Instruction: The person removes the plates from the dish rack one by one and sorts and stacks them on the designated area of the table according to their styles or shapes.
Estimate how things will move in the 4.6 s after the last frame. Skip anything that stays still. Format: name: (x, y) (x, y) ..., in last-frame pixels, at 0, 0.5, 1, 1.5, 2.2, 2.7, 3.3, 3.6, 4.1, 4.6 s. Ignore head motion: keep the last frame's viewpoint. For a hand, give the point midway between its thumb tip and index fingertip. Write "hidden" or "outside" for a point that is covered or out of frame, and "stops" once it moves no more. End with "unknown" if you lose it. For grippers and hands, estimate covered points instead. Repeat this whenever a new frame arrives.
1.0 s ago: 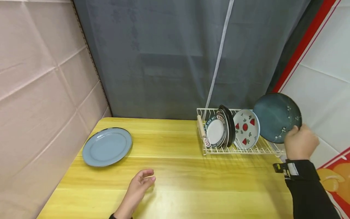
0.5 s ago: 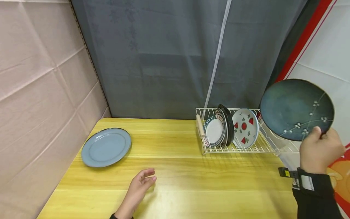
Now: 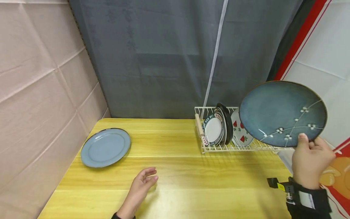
dark blue plate with white blossoms: (283, 114) (250, 128) (223, 142) (205, 155) (189, 169) (186, 171) (185, 172) (185, 172) (185, 171) (180, 169)
left hand: (157, 174) (158, 172) (161, 172) (164, 171) (166, 171) (165, 173) (164, 175) (164, 175) (164, 175) (160, 174)
right hand: (309, 134) (274, 143) (248, 153) (228, 163) (211, 174) (207, 176) (206, 177) (206, 177) (208, 174) (215, 170)

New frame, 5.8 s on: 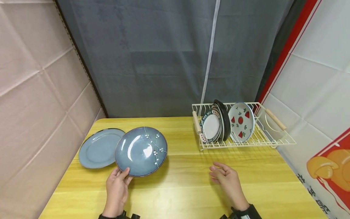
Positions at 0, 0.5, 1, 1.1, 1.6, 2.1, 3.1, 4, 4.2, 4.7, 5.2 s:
dark blue plate with white blossoms: (141, 151) (119, 148) (106, 148) (105, 148) stops
left hand: (126, 166) (110, 164) (99, 162) (97, 163) (93, 166) (95, 164) (95, 165) (140, 166) (147, 168) (157, 168) (160, 169)
right hand: (216, 167) (216, 168) (217, 168) (218, 168) (219, 169) (219, 169) (218, 168) (218, 168) (218, 168) (219, 167) (223, 165)

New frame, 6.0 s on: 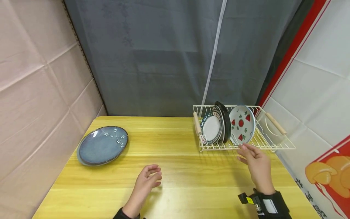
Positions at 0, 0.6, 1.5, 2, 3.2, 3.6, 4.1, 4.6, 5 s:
white plate with watermelon pattern: (241, 125) (241, 125) (241, 125) (241, 125) (250, 116) (257, 115) (265, 113) (262, 121) (258, 126)
right hand: (245, 146) (263, 126) (255, 129) (257, 132) (271, 121) (282, 125) (292, 124) (291, 136) (288, 141)

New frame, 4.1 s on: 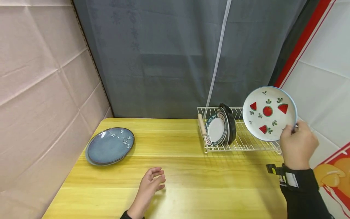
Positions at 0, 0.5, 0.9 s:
white plate with watermelon pattern: (269, 113) (267, 121) (262, 127)
right hand: (297, 124) (296, 136) (294, 141)

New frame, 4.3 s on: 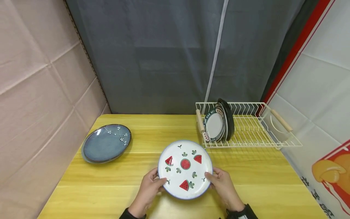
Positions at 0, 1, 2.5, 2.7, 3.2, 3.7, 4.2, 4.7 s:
white plate with watermelon pattern: (185, 169) (146, 146) (106, 144) stops
left hand: (166, 175) (129, 159) (93, 156) (91, 158) (90, 162) (92, 160) (117, 160) (138, 163)
right hand: (208, 172) (210, 170) (215, 171) (215, 171) (215, 171) (217, 172) (218, 171) (227, 160)

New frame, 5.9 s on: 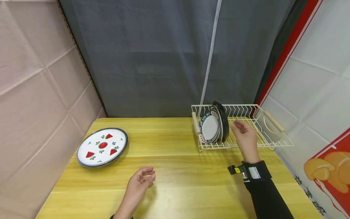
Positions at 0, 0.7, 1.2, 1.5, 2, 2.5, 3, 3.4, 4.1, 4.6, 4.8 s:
cream plate with dark red rim: (224, 120) (224, 119) (228, 118) (229, 118) (229, 116) (240, 107) (255, 101) (254, 111) (219, 140) (201, 154) (195, 160)
left hand: (155, 174) (153, 174) (151, 174) (151, 174) (151, 174) (151, 174) (151, 174) (154, 174) (156, 173) (161, 173) (163, 172)
right hand: (237, 123) (229, 127) (234, 127) (237, 127) (238, 124) (257, 112) (278, 110) (277, 127) (242, 147) (222, 159) (216, 164)

